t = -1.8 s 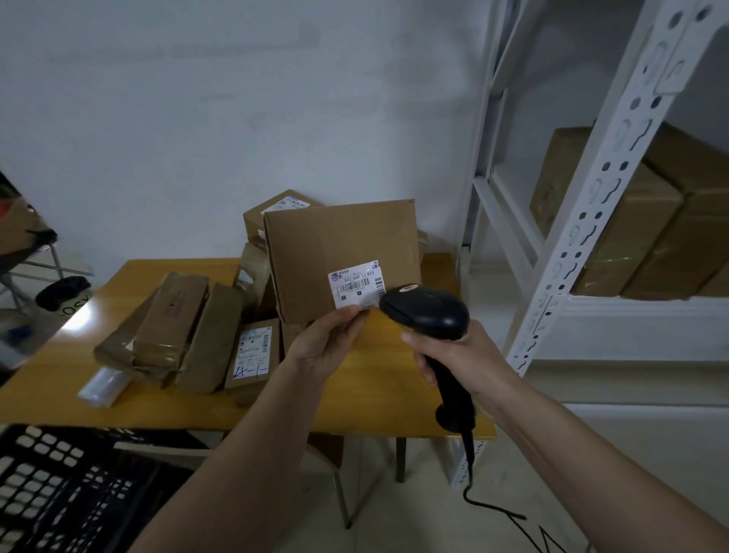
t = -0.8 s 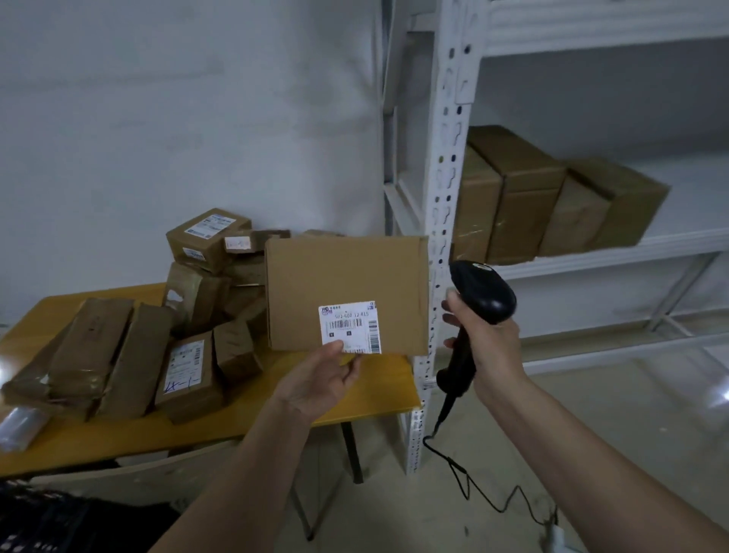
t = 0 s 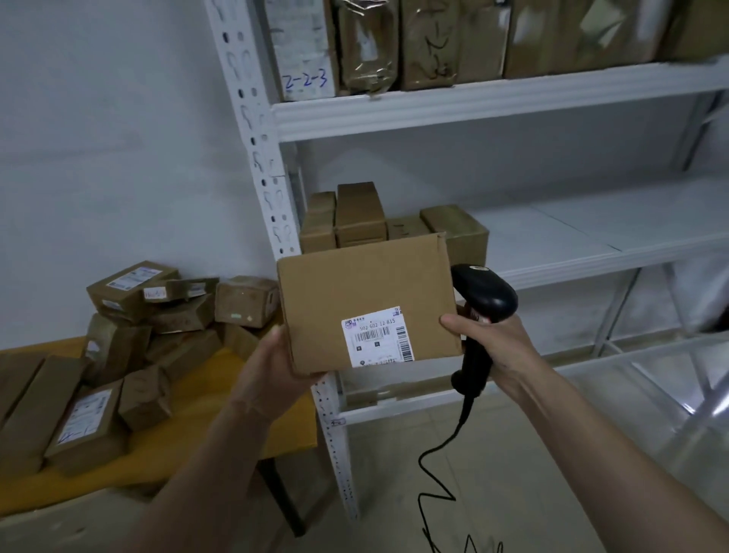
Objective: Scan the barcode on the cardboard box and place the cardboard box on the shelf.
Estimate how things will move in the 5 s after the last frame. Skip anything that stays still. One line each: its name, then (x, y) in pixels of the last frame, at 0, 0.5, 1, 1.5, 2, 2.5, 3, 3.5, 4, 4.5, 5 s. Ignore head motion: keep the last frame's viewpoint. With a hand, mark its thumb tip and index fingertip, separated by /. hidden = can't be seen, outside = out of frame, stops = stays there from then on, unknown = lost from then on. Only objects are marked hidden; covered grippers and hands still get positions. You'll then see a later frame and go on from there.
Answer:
black barcode scanner: (481, 319) (543, 320) (587, 291) (602, 262) (602, 274) (592, 274) (521, 294) (346, 344) (216, 384) (184, 370) (175, 354)
large flat cardboard box: (369, 303) (423, 292) (505, 251) (506, 222) (494, 220) (487, 219) stops
left hand: (289, 323)/(317, 317) (406, 320)/(384, 304) (520, 280)/(468, 266) (545, 261)/(487, 259) (534, 242)/(480, 254) (531, 241)/(477, 249) (455, 304)/(455, 295) (292, 368)/(287, 365) (171, 418)/(152, 417) (150, 409)/(120, 402) (158, 395)/(116, 399)
right hand: (438, 324)/(443, 301) (503, 307)/(516, 311) (552, 279)/(558, 284) (569, 259)/(574, 264) (574, 275)/(579, 277) (566, 274)/(571, 277) (495, 303)/(505, 305) (319, 356)/(328, 359) (186, 400)/(197, 399) (157, 381)/(166, 382) (150, 364)/(158, 365)

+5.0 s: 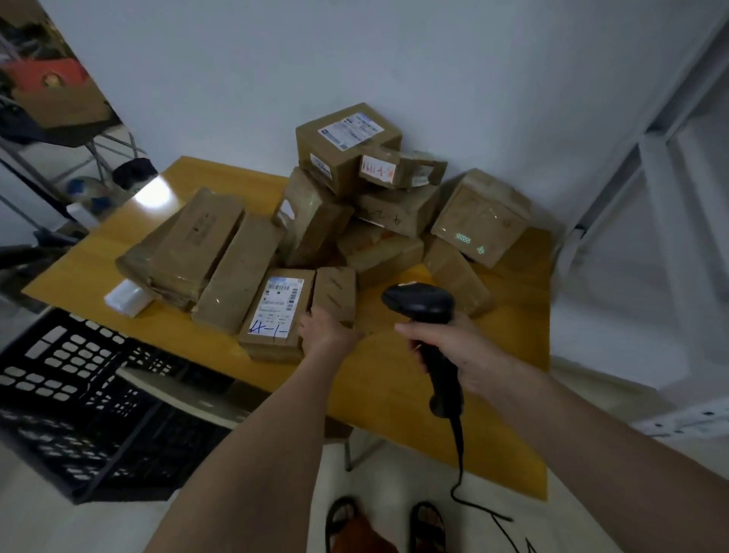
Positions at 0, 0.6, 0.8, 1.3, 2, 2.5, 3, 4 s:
black barcode scanner: (431, 331) (415, 307) (412, 304) (394, 294) (399, 314) (634, 440) hidden hidden
small cardboard box marked 3-1-3: (334, 296) (362, 299) (369, 280) (342, 255) (355, 264) (501, 321) outside hidden
left hand: (362, 332)/(313, 308) (355, 307)/(338, 311) (346, 307)/(353, 294) (323, 295)/(326, 262) (324, 304)/(336, 272) (457, 376)/(452, 325) outside unknown
right hand: (392, 331)/(401, 336) (380, 301)/(389, 304) (377, 295)/(386, 301) (360, 286)/(364, 302) (362, 302)/(372, 294) (564, 396)/(569, 402) unknown

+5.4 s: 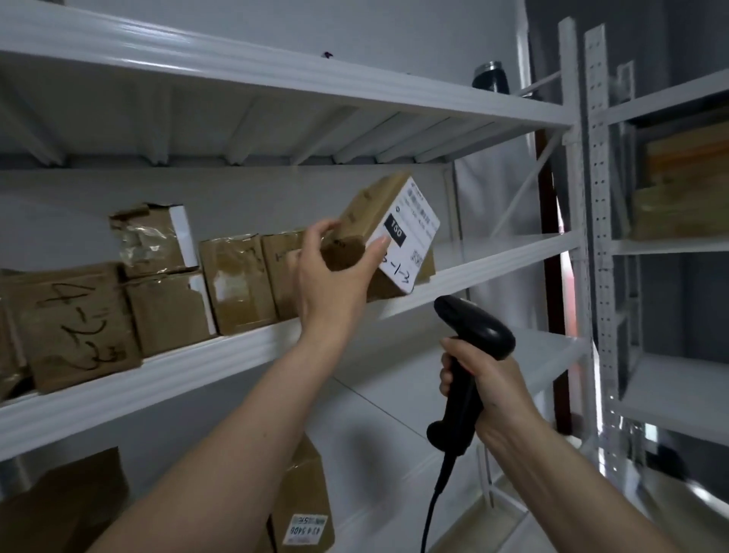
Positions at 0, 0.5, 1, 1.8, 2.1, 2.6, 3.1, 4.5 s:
black barcode scanner: (469, 359) (476, 316) (479, 293) (469, 296) (444, 321) (258, 482) outside hidden
small cardboard box marked 3-1-3: (385, 234) (396, 187) (381, 205) (376, 210) (369, 208) (369, 208) hidden hidden
left hand: (386, 238)/(345, 220) (404, 160)/(365, 199) (389, 165)/(345, 200) (424, 209)/(383, 179) (380, 231)/(368, 208) (180, 467)/(187, 448) unknown
right hand: (437, 347)/(443, 349) (446, 308)/(453, 310) (451, 288)/(456, 289) (443, 291)/(450, 292) (418, 316)/(425, 316) (211, 491)/(221, 496) unknown

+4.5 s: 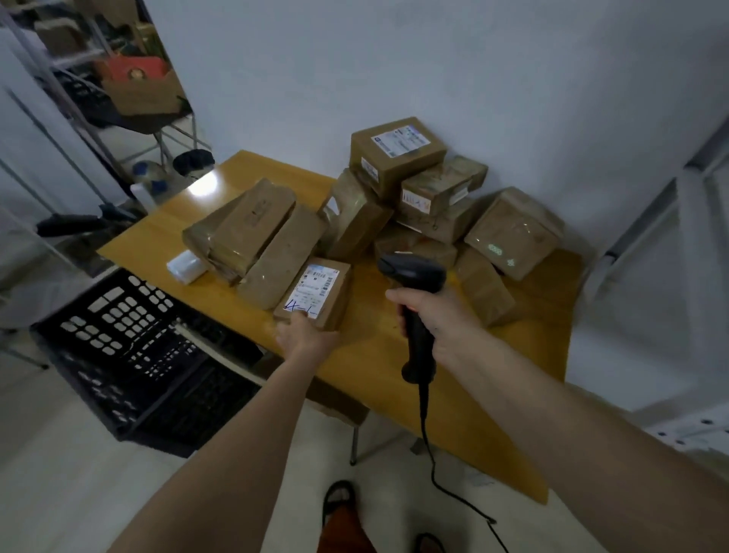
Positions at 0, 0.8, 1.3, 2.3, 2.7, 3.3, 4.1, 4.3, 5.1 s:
black barcode scanner: (416, 301) (385, 297) (407, 328) (418, 287) (441, 304) outside hidden hidden hidden
cardboard box marked 4-1: (314, 294) (340, 297) (384, 326) (373, 249) (404, 289) (564, 489) outside outside hidden
left hand: (339, 335)/(302, 316) (356, 329)/(304, 312) (367, 315)/(357, 324) (372, 271)/(363, 255) (390, 304)/(388, 285) (543, 523)/(539, 450) outside outside unknown
right hand: (381, 296)/(392, 303) (364, 292)/(366, 294) (384, 315)/(392, 317) (391, 285)/(392, 282) (409, 296)/(414, 303) (651, 518)/(653, 537) unknown

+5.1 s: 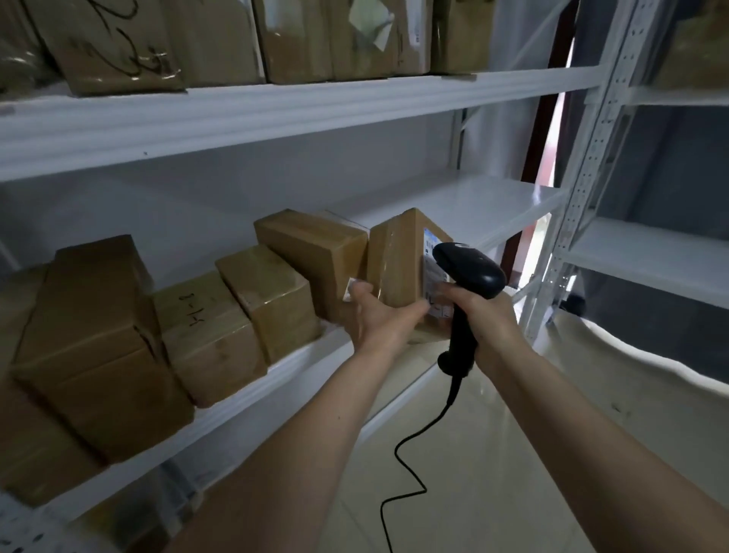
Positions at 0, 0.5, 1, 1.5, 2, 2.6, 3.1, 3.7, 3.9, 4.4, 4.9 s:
black barcode scanner: (466, 294) (455, 239) (411, 244) (417, 243) (327, 346) outside outside outside outside outside outside
cardboard box marked 4-1: (408, 268) (399, 231) (365, 256) (368, 261) stops
left hand: (427, 298)/(376, 282) (440, 247)/(387, 247) (372, 272)/(350, 255) (346, 281)/(353, 268) (269, 386)/(280, 364) outside outside outside outside outside outside
right hand: (436, 289)/(444, 280) (433, 239)/(436, 232) (391, 245)/(392, 237) (395, 244)/(401, 237) (300, 367)/(303, 357) outside outside outside outside outside outside

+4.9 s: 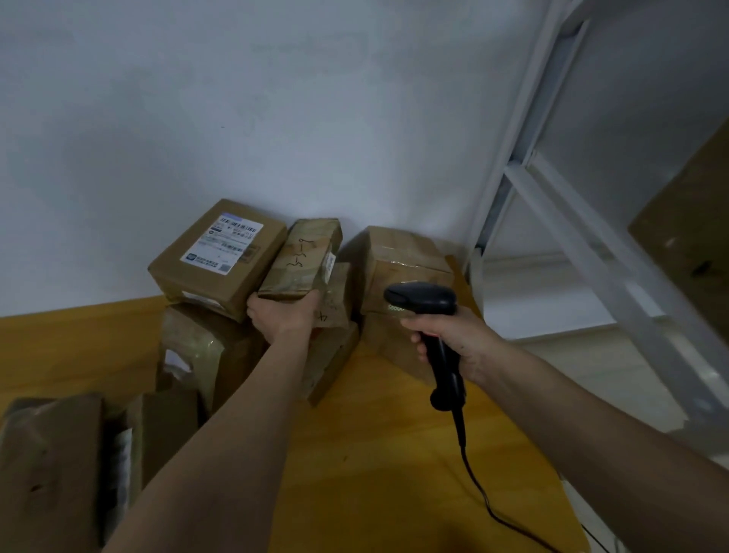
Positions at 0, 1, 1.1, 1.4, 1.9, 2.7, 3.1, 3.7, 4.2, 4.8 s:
black barcode scanner: (432, 327) (533, 393) (551, 405) (593, 441) (668, 499) outside outside hidden hidden hidden
narrow taped cardboard box: (301, 260) (376, 330) (382, 338) (393, 356) (425, 406) outside outside outside outside outside
left hand: (319, 288)/(259, 295) (338, 367)/(326, 356) (342, 379)/(327, 364) (355, 414)/(336, 387) (405, 475)/(363, 434) outside outside outside outside outside
right hand: (398, 324)/(402, 326) (489, 397)/(486, 391) (505, 412)/(502, 403) (544, 458)/(536, 437) (621, 520)/(600, 489) outside outside unknown

